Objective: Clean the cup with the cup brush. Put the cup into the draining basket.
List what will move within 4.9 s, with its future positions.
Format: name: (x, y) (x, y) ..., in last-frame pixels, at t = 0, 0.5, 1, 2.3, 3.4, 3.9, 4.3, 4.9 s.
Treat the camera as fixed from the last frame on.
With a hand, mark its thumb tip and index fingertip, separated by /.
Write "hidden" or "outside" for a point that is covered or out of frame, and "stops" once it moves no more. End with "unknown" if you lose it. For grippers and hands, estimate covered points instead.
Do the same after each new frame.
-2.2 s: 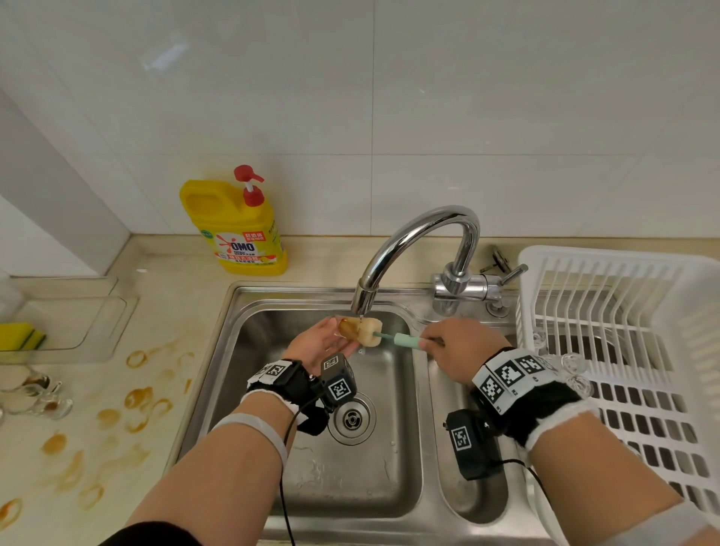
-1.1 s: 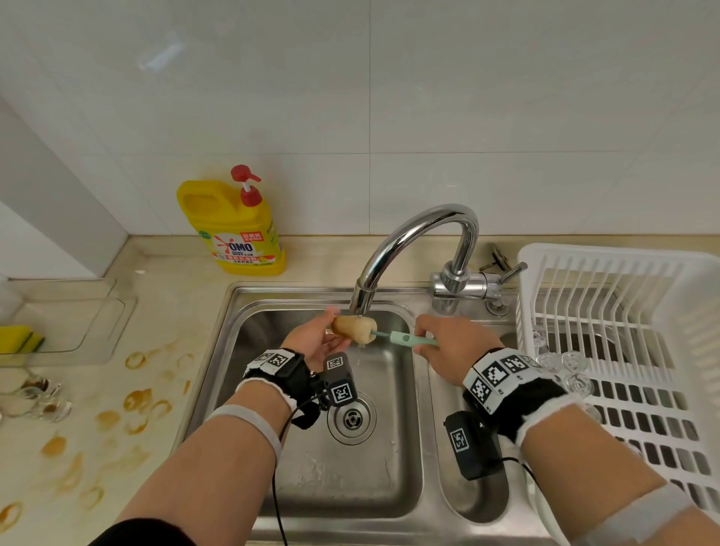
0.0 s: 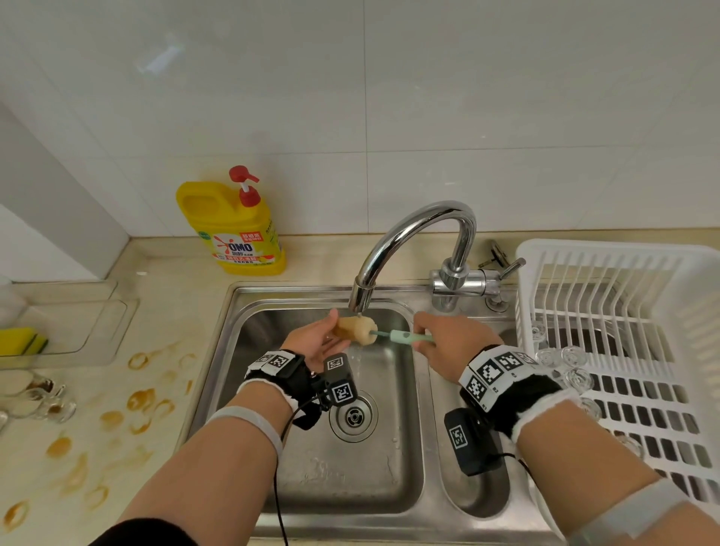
cup brush with green handle and sponge head: (398, 335) (443, 324) (447, 340) (411, 337) (444, 335) (463, 346) (580, 388) outside
small clear glass cup: (342, 328) (353, 327) (364, 336) (350, 328) (361, 340) (374, 349) (455, 384) (719, 440)
left hand: (337, 313)/(341, 324) (342, 315)/(361, 327) (365, 319)/(351, 315) (337, 311)/(335, 312) (364, 323)/(354, 316) (372, 325)/(365, 314) (459, 357)/(457, 335) (668, 415)/(672, 387)
right hand: (415, 337)/(420, 339) (466, 334)/(469, 330) (468, 347)/(470, 347) (430, 341)/(428, 346) (467, 342)/(463, 345) (489, 359)/(484, 364) (610, 422)/(599, 421) outside

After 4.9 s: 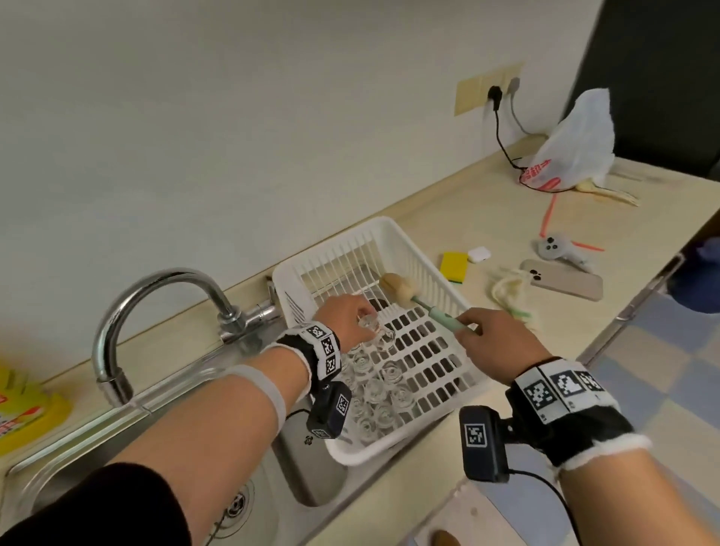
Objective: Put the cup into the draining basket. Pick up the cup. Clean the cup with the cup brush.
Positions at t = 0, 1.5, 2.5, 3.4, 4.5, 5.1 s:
cup brush with green handle and sponge head: (436, 314) (111, 502) outside (157, 439) (174, 392) (188, 391)
small clear glass cup: (377, 331) hidden hidden (376, 351) stops
small clear glass cup: outside outside outside (67, 502) (149, 423) (145, 429)
left hand: (377, 332)/(376, 313) outside outside (94, 501)/(79, 480) (122, 413)/(149, 426) (126, 419)/(143, 427)
right hand: (459, 326)/(452, 325) (150, 495)/(146, 483) outside (180, 429)/(175, 435) (184, 379)/(188, 381) (203, 384)/(205, 380)

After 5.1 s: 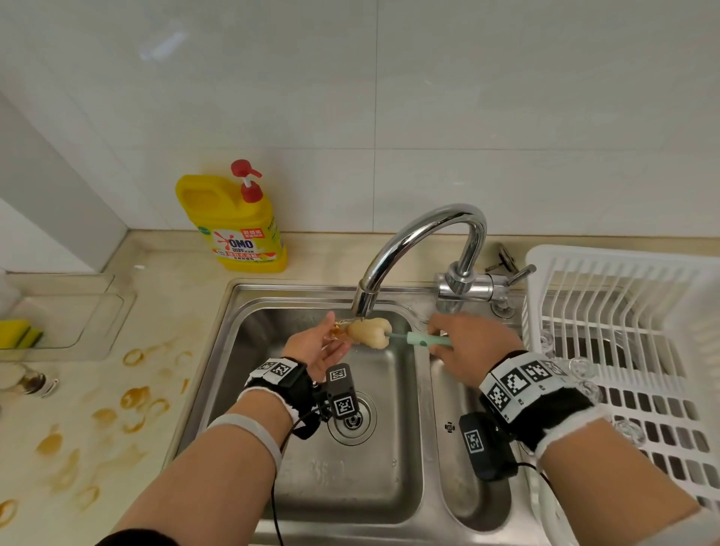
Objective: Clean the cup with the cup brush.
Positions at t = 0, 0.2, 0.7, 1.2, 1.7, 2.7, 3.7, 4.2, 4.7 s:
cup brush with green handle and sponge head: (411, 338) (408, 335) (400, 331) (402, 341) (404, 332) (404, 338) (429, 341) (435, 348) (421, 358)
small clear glass cup: (343, 331) (345, 329) (342, 326) (345, 328) (344, 331) (340, 332) (346, 330) (361, 332) (363, 330)
left hand: (337, 315)/(341, 328) (340, 315)/(344, 312) (334, 310)/(343, 320) (337, 319)/(343, 309) (341, 310)/(345, 325) (330, 317)/(341, 326) (334, 314)/(343, 327) (343, 316)/(357, 330) (353, 316)/(355, 313)
right hand: (429, 342)/(431, 337) (427, 336)/(431, 338) (419, 329)/(423, 333) (421, 336)/(427, 352) (424, 330)/(423, 327) (423, 341)/(423, 334) (449, 343)/(443, 338) (456, 362)/(446, 355) (441, 368)/(432, 363)

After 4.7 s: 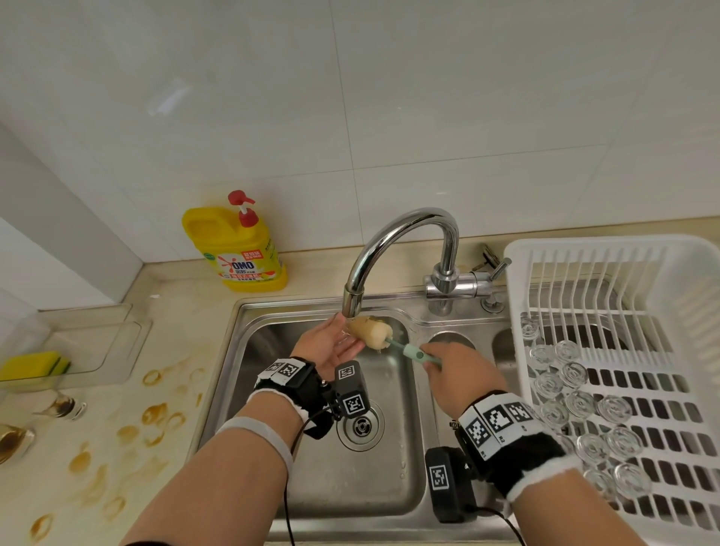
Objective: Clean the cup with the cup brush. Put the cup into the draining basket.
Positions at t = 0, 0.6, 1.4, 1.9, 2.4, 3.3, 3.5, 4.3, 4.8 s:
cup brush with green handle and sponge head: (407, 350) (407, 358) (412, 364) (386, 340) (416, 330) (443, 355) (484, 356) outside outside
small clear glass cup: (351, 328) (353, 332) (357, 331) (339, 334) (338, 332) (367, 345) (394, 347) (629, 342) (603, 376)
left hand: (346, 320)/(349, 317) (341, 322)/(339, 316) (344, 320)/(342, 317) (333, 326)/(338, 336) (323, 324)/(338, 336) (373, 332)/(360, 321) (406, 340)/(398, 325) (649, 354)/(640, 334) (626, 385)/(613, 361)
right hand: (426, 357)/(419, 355) (429, 368)/(420, 361) (436, 374)/(426, 376) (411, 350)/(400, 346) (436, 344)/(428, 339) (460, 375)/(457, 365) (505, 377)/(497, 364) outside outside

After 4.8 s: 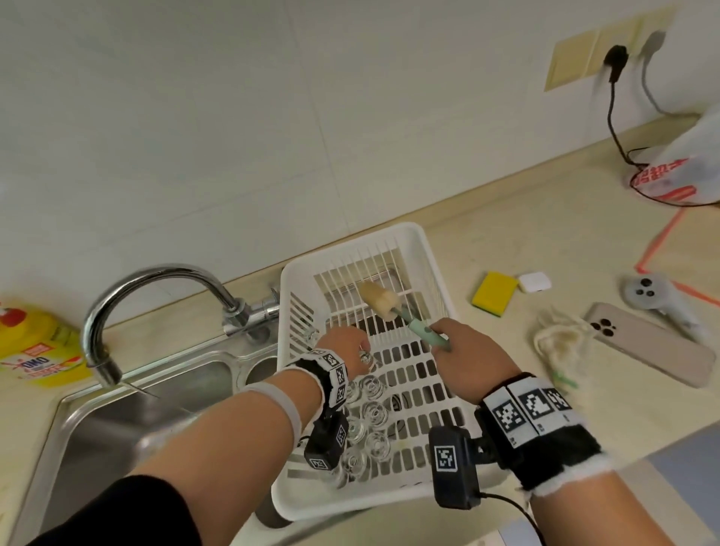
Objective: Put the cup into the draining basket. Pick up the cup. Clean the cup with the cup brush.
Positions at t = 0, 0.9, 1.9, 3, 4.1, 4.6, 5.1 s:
cup brush with green handle and sponge head: (413, 323) (161, 428) outside (154, 421) (163, 385) (167, 392) (163, 394)
small clear glass cup: outside outside outside (94, 445) (139, 401) (139, 407) (128, 406)
left hand: (370, 363)/(369, 344) (93, 495)/(95, 502) outside (90, 450)/(100, 441) (123, 394)/(148, 405) (131, 396)/(154, 397) (119, 393)/(138, 394)
right hand: (437, 345)/(426, 333) (189, 423)/(194, 437) outside (166, 414)/(172, 423) (173, 384)/(181, 382) (176, 388)/(186, 390) (177, 391)/(179, 387)

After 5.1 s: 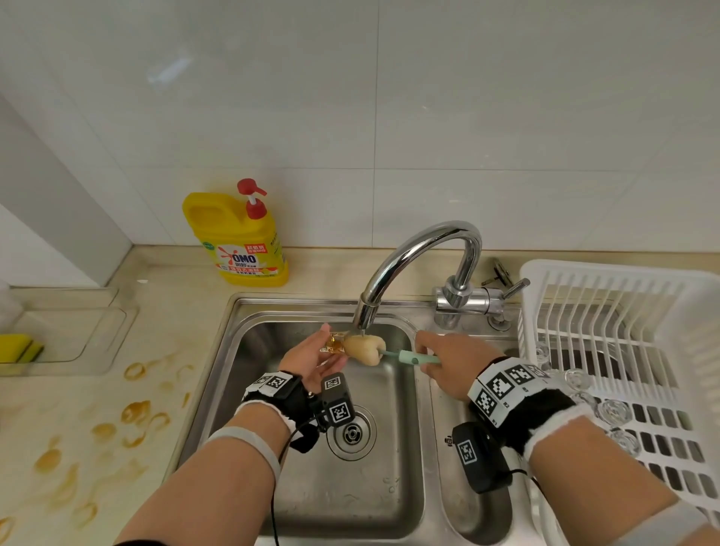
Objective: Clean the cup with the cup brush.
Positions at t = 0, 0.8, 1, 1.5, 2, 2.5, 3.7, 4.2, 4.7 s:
cup brush with green handle and sponge head: (403, 356) (398, 351) (399, 359) (411, 350) (399, 359) (413, 351) (413, 351) (408, 343) (430, 350)
small clear glass cup: (336, 344) (343, 341) (345, 344) (349, 343) (345, 344) (346, 342) (339, 347) (353, 338) (349, 342)
left hand: (332, 328)/(338, 333) (336, 327)/(346, 337) (337, 338)/(343, 334) (348, 327)/(353, 339) (337, 335)/(346, 333) (345, 338)/(356, 336) (334, 332)/(343, 346) (347, 331)/(355, 339) (335, 331)/(346, 346)
right hand: (421, 360)/(423, 357) (415, 351)/(419, 357) (415, 354)/(424, 371) (429, 352)/(425, 350) (413, 357)/(422, 374) (430, 354)/(422, 347) (432, 356)/(424, 346) (427, 344)/(422, 345) (449, 360)/(438, 351)

